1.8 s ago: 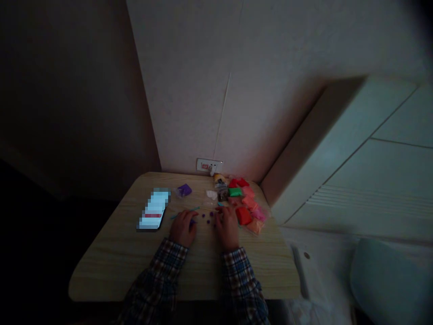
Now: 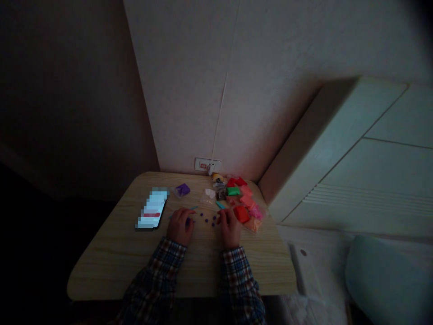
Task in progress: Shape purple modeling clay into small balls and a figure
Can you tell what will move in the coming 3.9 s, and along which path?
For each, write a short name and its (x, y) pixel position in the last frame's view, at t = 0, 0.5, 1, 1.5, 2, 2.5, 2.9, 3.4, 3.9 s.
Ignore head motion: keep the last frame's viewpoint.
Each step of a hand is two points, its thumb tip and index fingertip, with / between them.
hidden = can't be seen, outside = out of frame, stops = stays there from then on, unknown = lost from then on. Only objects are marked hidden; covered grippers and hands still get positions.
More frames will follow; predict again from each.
left hand: (190, 219)/(195, 213) (190, 219)/(195, 213) (190, 219)/(195, 214) (192, 223)/(196, 214) (200, 224)/(196, 210) (206, 228)/(205, 215) (205, 225)/(207, 218) (204, 225)/(205, 221) (204, 226)/(208, 218)
right hand: (222, 211)/(219, 213) (221, 212)/(221, 209) (223, 211)/(218, 213) (220, 212)/(220, 211) (219, 212)/(220, 213) (225, 211)/(222, 213) (214, 209)/(213, 208) (211, 216)/(210, 213) (216, 214)/(213, 214)

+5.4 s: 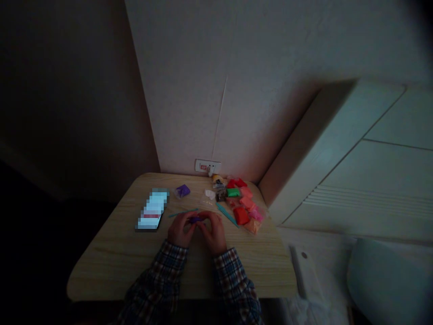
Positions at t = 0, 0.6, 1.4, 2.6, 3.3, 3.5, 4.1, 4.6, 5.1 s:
purple clay lump: (194, 219) (196, 222) (198, 218) (199, 219) (193, 220) (192, 220) (188, 225) (185, 223) (186, 218)
right hand: (199, 221)/(198, 217) (200, 220)/(200, 220) (200, 223)/(200, 217) (206, 219)/(201, 217) (201, 222)/(199, 222) (202, 221)/(200, 221) (208, 217)/(206, 217) (211, 216)/(206, 214) (212, 216)/(206, 212)

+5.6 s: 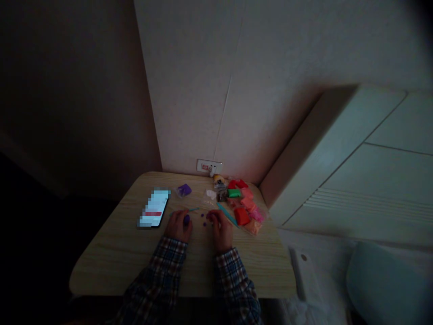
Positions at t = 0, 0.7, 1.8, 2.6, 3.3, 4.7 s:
left hand: (189, 220)/(189, 210) (189, 200)/(201, 192) (179, 197)/(200, 193) (183, 196)/(202, 192) stops
right hand: (213, 215)/(209, 214) (188, 235)/(187, 213) (179, 252)/(182, 215) (180, 261)/(184, 221) (179, 265)/(181, 224) (179, 262)/(177, 228)

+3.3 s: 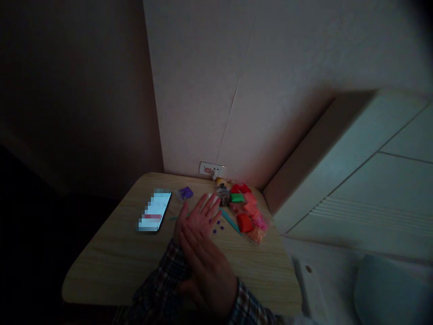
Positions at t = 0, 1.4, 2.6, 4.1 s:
right hand: (180, 279)/(183, 233) (179, 275)/(178, 237) (184, 281)/(186, 236) (180, 272)/(177, 239)

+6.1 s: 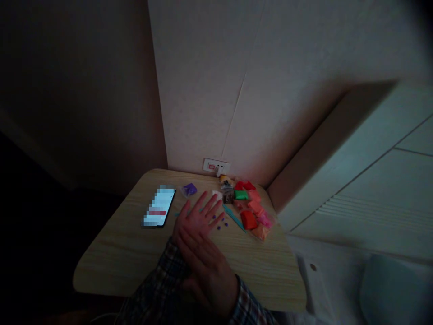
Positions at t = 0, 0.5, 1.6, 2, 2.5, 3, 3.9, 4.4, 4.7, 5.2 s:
right hand: (184, 278)/(181, 237) (191, 264)/(184, 235) (193, 268)/(184, 239) (192, 266)/(185, 240) (192, 265)/(185, 240) (193, 261)/(185, 242) (186, 264)/(182, 236) (191, 259)/(183, 238) (191, 258)/(182, 238) (190, 255)/(183, 235)

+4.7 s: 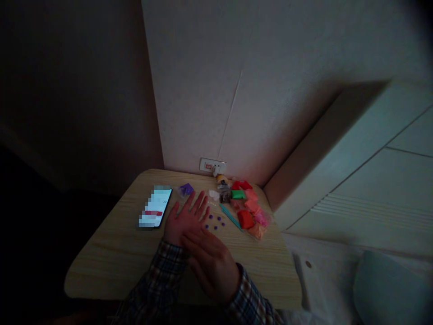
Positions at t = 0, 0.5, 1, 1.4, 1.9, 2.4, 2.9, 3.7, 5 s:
left hand: (185, 201)/(200, 191) (187, 202)/(203, 193) (188, 202)/(205, 194) (190, 203)/(207, 196) (188, 203)/(204, 194) (187, 203)/(203, 194) (188, 203)/(205, 195) (188, 204)/(203, 196) (193, 206)/(194, 212)
right hand: (186, 257)/(177, 237) (185, 254)/(178, 234) (185, 259)/(177, 237) (188, 253)/(180, 233) (185, 256)/(176, 238) (189, 252)/(181, 236) (189, 254)/(178, 238) (191, 253)/(180, 237) (227, 217)/(225, 211)

